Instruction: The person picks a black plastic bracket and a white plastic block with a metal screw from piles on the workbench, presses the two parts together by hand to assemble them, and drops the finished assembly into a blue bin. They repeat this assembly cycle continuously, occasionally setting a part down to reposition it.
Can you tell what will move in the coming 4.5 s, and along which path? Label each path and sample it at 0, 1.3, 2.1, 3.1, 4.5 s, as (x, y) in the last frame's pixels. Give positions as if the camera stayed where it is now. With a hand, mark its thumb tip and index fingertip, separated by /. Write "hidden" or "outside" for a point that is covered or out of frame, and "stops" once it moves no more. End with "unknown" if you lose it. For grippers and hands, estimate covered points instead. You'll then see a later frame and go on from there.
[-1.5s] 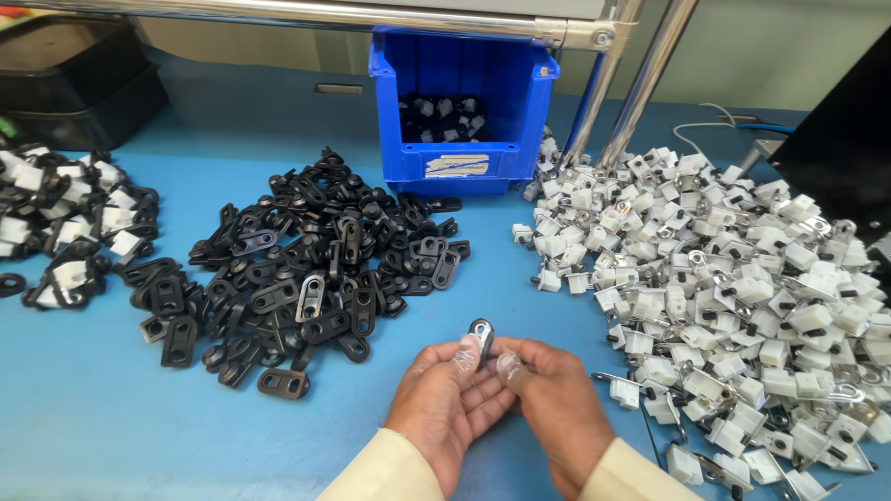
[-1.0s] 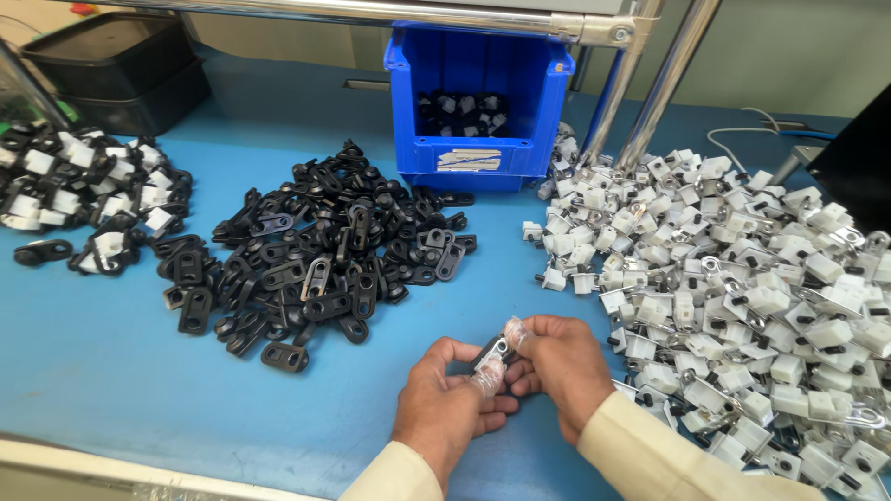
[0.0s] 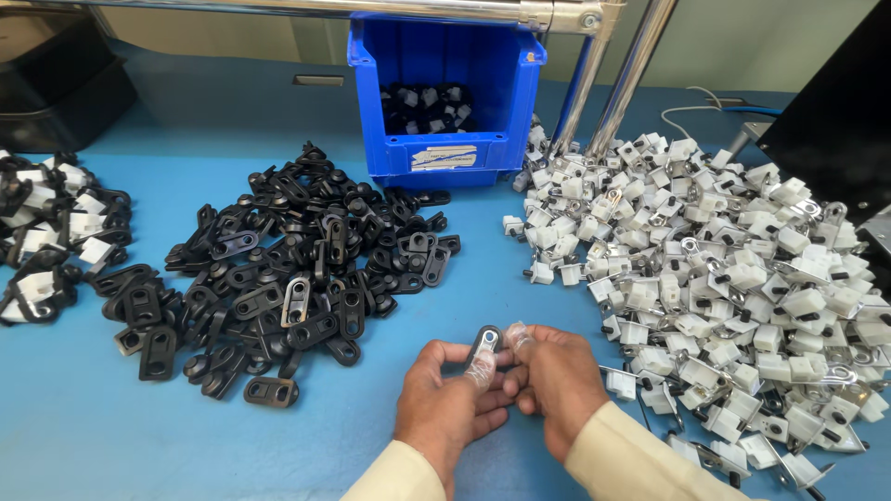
black bracket and white block assembly: (484, 349) (484, 153) hidden hidden hidden
black plastic bracket: (436, 264) (436, 264) (447, 254) (473, 369) (478, 367)
white block with metal screw: (621, 384) (621, 384) (555, 360) (509, 343) (472, 343)
left hand: (487, 351)/(481, 358) (420, 357)/(413, 346) (426, 270)/(441, 246) (460, 354)/(452, 353) (465, 357)/(447, 368)
right hand: (515, 340)/(500, 347) (518, 203)/(508, 196) (574, 380)/(569, 350) (506, 349)/(519, 328) (482, 351)/(473, 331)

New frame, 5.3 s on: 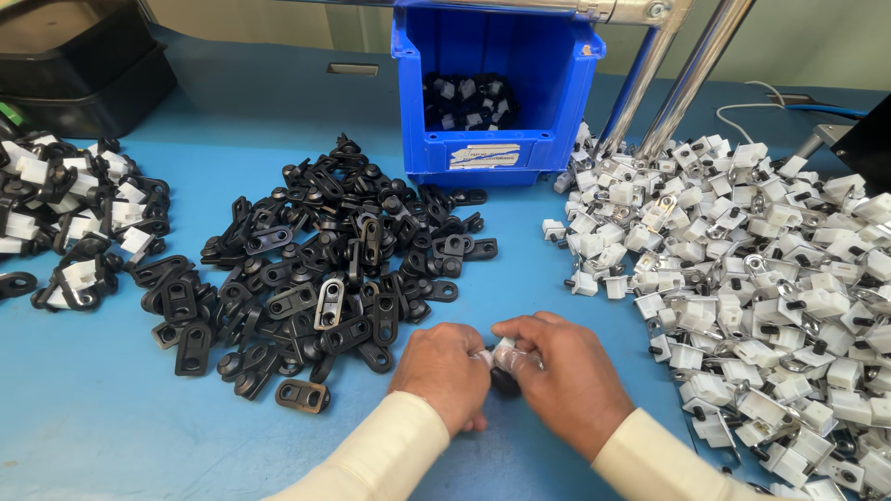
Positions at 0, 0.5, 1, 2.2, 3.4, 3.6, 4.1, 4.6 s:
black plastic bracket: (504, 379) (502, 372) (490, 360) (491, 365) (520, 337) (515, 334) (509, 338) (509, 361)
white block with metal screw: (504, 352) (506, 353) (500, 356) (496, 366) (527, 334) (520, 331) (513, 335) (512, 362)
left hand: (478, 357)/(485, 372) (502, 375)/(493, 339) (507, 385)/(497, 340) (508, 379)/(496, 349) (501, 344)/(512, 343) (501, 340)/(511, 343) (495, 335)/(506, 351) (507, 362)/(504, 374)
right hand: (513, 358)/(499, 328) (522, 363)/(506, 328) (506, 342)/(503, 349) (514, 369)/(509, 373) (537, 316)/(524, 333) (529, 338)/(516, 350) (521, 346)/(511, 355) (526, 343)/(515, 360)

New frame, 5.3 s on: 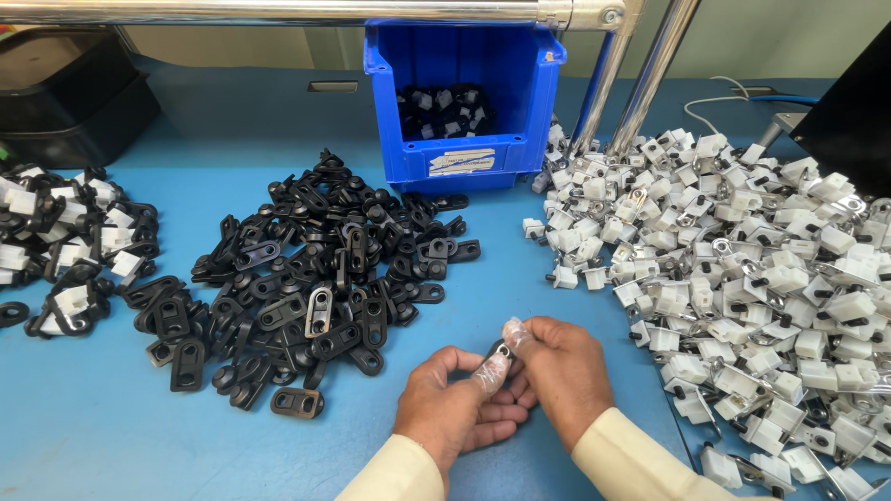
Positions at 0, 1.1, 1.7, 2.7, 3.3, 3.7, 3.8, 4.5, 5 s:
black plastic bracket: hidden hidden hidden (399, 303) (489, 372) (507, 382) (502, 386) (492, 394) (492, 395)
white block with metal screw: hidden hidden hidden (540, 303) (526, 318) (507, 348) (503, 357) (485, 370) (490, 372)
left hand: (494, 364)/(493, 373) (498, 395)/(489, 381) (491, 403)/(487, 391) (407, 318)/(388, 294) (485, 363)/(465, 356) (483, 371)/(472, 363) (475, 377)/(464, 372) (466, 387)/(463, 390) (467, 377)/(470, 388)
right hand: (511, 331)/(502, 352) (519, 355)/(510, 359) (548, 214)/(538, 201) (543, 310)/(539, 283) (532, 326)/(531, 298) (512, 364)/(512, 332) (508, 370)/(509, 333) (492, 384)/(483, 348) (502, 382)/(491, 358)

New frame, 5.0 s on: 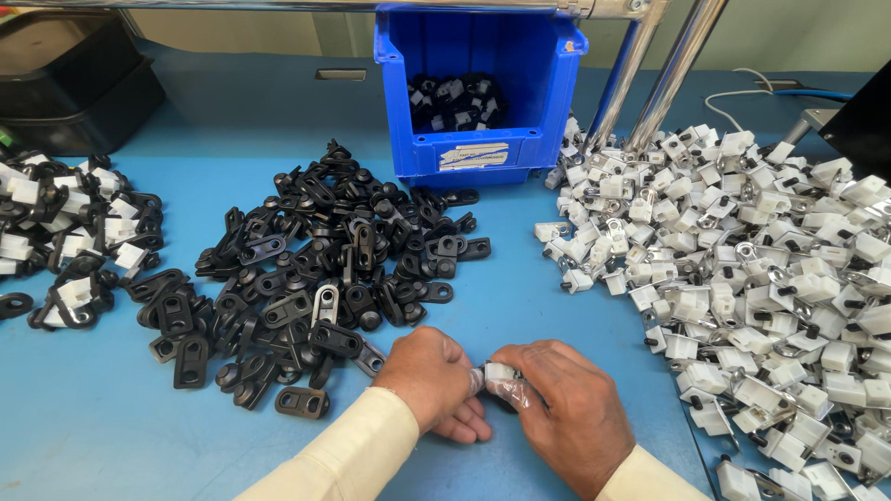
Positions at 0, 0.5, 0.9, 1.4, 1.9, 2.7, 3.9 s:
black plastic bracket: (500, 397) (504, 400) (499, 392) (502, 389) (499, 377) (496, 390) (486, 369)
white block with metal screw: (498, 374) (501, 374) (499, 361) stops
left hand: (475, 378)/(477, 389) (486, 376)/(474, 386) (507, 386)/(482, 408) (488, 382)/(484, 391) (502, 389)/(484, 347) (477, 382)/(480, 394) (500, 388)/(489, 339)
right hand: (510, 385)/(500, 360) (509, 381)/(497, 357) (507, 366)/(492, 342) (507, 365)/(497, 336) (509, 366)/(495, 330) (504, 367)/(491, 343) (506, 365)/(495, 342)

